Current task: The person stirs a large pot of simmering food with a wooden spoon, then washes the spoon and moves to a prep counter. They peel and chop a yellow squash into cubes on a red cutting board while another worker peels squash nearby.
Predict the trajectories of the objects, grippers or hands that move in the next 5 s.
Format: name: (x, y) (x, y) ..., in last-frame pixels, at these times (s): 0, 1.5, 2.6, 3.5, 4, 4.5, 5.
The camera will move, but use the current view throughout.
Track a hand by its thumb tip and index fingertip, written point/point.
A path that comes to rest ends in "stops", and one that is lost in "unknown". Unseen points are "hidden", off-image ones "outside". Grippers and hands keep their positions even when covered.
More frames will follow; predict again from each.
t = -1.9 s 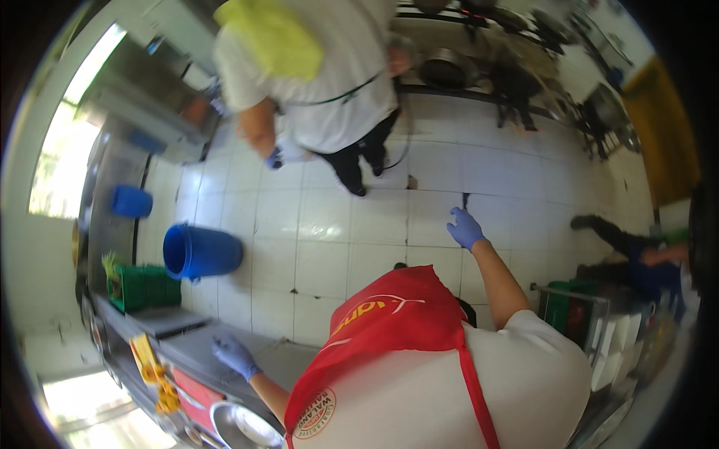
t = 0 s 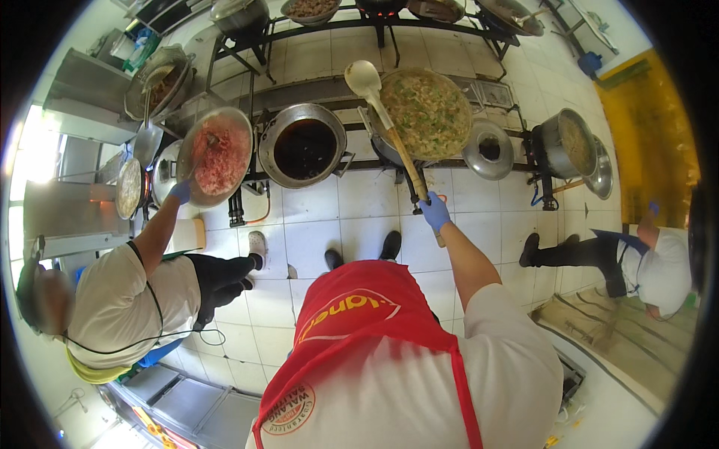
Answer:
long wooden-handled stirring spoon: (399, 148) hidden (467, 129) (444, 158) (454, 162) (455, 165) (455, 169)
left hand: (289, 332)/(295, 335) (329, 341)/(335, 341) (329, 337)/(335, 337) (324, 315)/(331, 316) (326, 317)/(332, 318) (300, 312)/(308, 313) (311, 308)/(318, 310)
right hand: (423, 203)/(429, 199) (499, 154)/(498, 150) (480, 124)/(480, 118) (464, 171)/(460, 156) (474, 180)/(467, 165) (467, 184)/(463, 172) (468, 191)/(467, 172)

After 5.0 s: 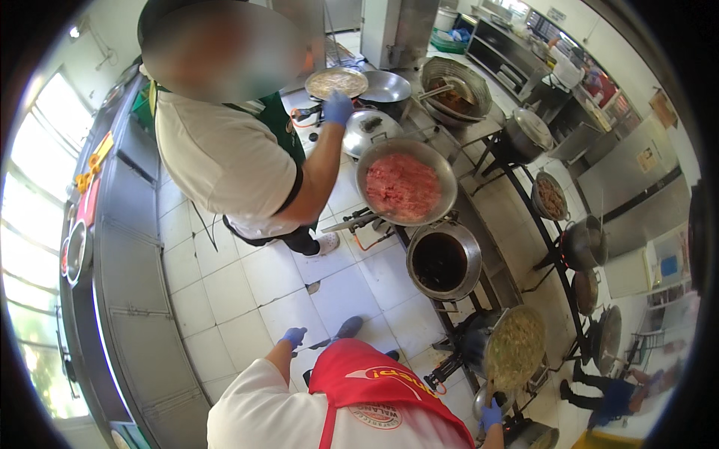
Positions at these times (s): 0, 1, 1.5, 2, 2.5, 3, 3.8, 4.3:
long wooden-handled stirring spoon: (490, 387) (513, 387) (509, 387) (506, 375) (521, 376) (520, 395) (487, 398) (494, 409)
left hand: (306, 330)/(302, 334) (294, 371)/(289, 372) (278, 353)/(279, 355) (273, 349)/(273, 351) unknown
right hand: (481, 405)/(491, 395) (518, 406)/(529, 393) (505, 418)/(511, 415) (500, 395)/(509, 381) (524, 384)/(531, 374) (520, 416)/(520, 419) (477, 419)/(481, 407) (467, 445)/(488, 432)

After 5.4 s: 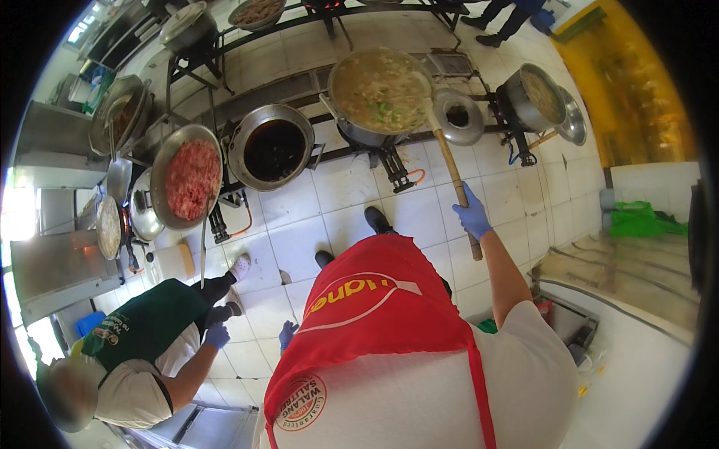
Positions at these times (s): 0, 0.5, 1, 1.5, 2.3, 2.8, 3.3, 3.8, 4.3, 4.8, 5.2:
long wooden-handled stirring spoon: (449, 164) (436, 147) (466, 80) (449, 88) (419, 119) (425, 133) (437, 86) (457, 70) (458, 96) (449, 126) (435, 142)
left hand: (285, 320)/(291, 321) (283, 318)/(289, 318) (294, 325)/(300, 325) (308, 336)/(315, 336) (321, 335)/(327, 333) (307, 325)/(313, 323) (298, 322)/(303, 320) (308, 324)/(314, 323) (311, 329)/(317, 328) (308, 330)/(314, 328) (303, 330)/(308, 329)
right hand: (454, 206)/(463, 181) (455, 196)/(462, 173) (505, 107)/(490, 83) (471, 95)/(463, 85) (437, 128)/(434, 124) (453, 153)/(452, 151) (494, 118)/(485, 97) (495, 78)/(480, 65) (488, 105)/(479, 93) (475, 138)/(471, 134) (461, 158)/(458, 154)

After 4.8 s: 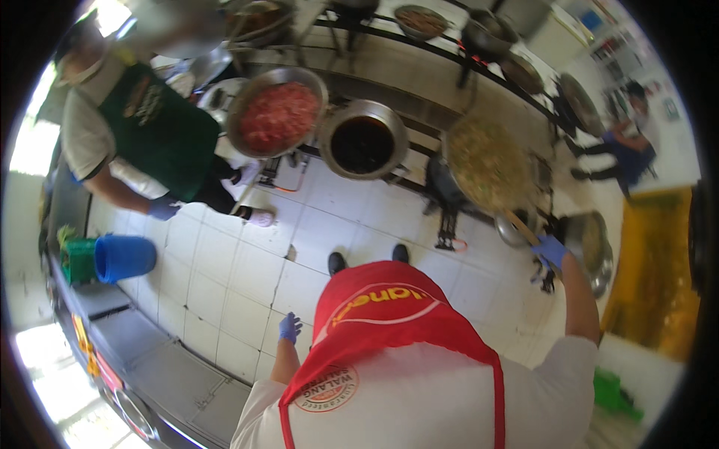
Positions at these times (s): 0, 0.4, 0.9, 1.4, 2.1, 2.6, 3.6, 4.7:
long wooden-handled stirring spoon: (521, 228) (506, 233) (523, 227) (558, 185) (543, 203) (525, 225) (534, 205) (519, 193)
left hand: (290, 311)/(294, 312) (286, 308)/(289, 310) (286, 302)/(288, 303) (284, 298)/(287, 300) (288, 317)/(292, 320) (288, 311)/(292, 313) (287, 305)/(290, 307) (281, 328)/(284, 329)
right hand: (534, 250)/(531, 244) (518, 258)/(516, 253) (533, 265)/(534, 256) (579, 221)/(577, 198) (561, 231)/(559, 217) (536, 248)/(533, 239) (555, 257)/(559, 238) (525, 205)/(524, 202)

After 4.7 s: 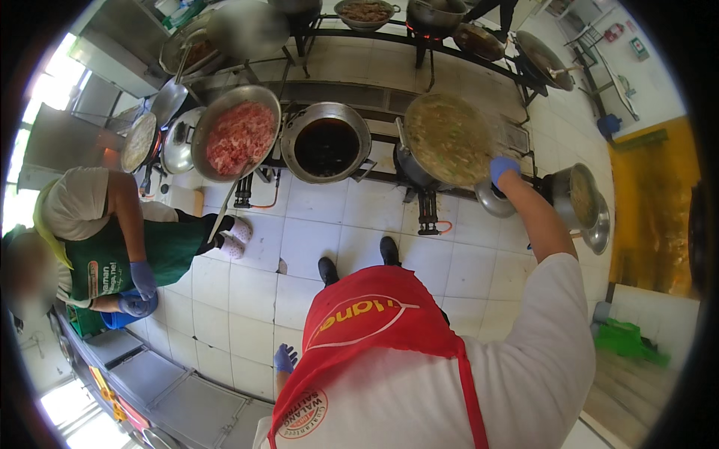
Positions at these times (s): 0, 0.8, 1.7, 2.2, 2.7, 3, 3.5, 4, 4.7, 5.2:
long wooden-handled stirring spoon: (490, 161) hidden hidden hidden (467, 192) (471, 190) hidden hidden hidden hidden
left hand: (282, 342)/(286, 342) (307, 331)/(308, 336) (333, 355)/(338, 353) (327, 356)/(335, 354) (300, 347)/(305, 347) (295, 341)/(301, 339) (272, 338)/(277, 335) (267, 337)/(271, 336) (292, 336)/(298, 336) (298, 323)/(301, 325)
right hand: (498, 171)/(498, 168) (468, 185)/(467, 164) (463, 177)/(463, 162) (471, 193)/(475, 186) (469, 192)/(471, 193) (485, 204)/(484, 197) (431, 199)/(433, 198) (445, 187)/(447, 186) (472, 208)/(477, 200) (464, 186)/(470, 178)

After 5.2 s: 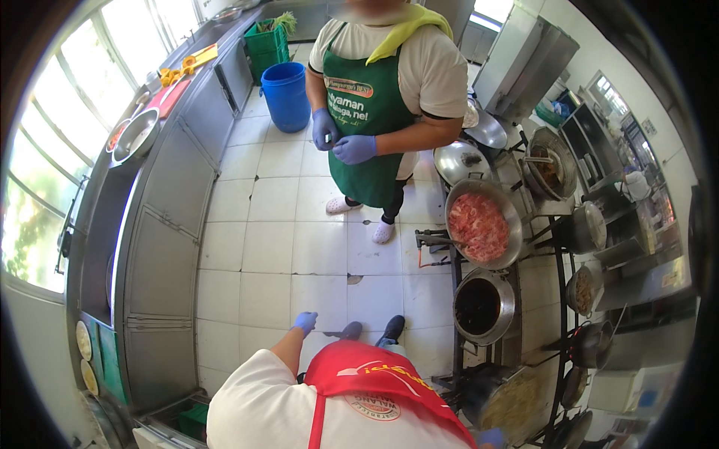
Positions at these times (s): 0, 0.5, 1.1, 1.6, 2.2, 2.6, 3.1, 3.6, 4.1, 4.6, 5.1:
long wooden-handled stirring spoon: hidden (488, 427) (495, 442) (490, 438) (483, 429) hidden hidden hidden (517, 433) outside (487, 434)
left hand: (320, 317)/(315, 318) (294, 317)/(293, 321) (303, 309)/(303, 312) (306, 323)/(303, 328) (312, 334)/(302, 325) (315, 332)/(305, 327) (309, 320)/(304, 317) (373, 329)/(366, 317) (298, 377)/(294, 383) (303, 347)/(300, 350) (313, 340)/(310, 347)
right hand: (483, 429)/(488, 431) (486, 434)/(492, 436) outside outside (480, 440)/(489, 437) (478, 435)/(490, 431) (498, 439)/(506, 437) (519, 436)/(523, 435) (514, 448)/(517, 445) outside outside/(480, 445)

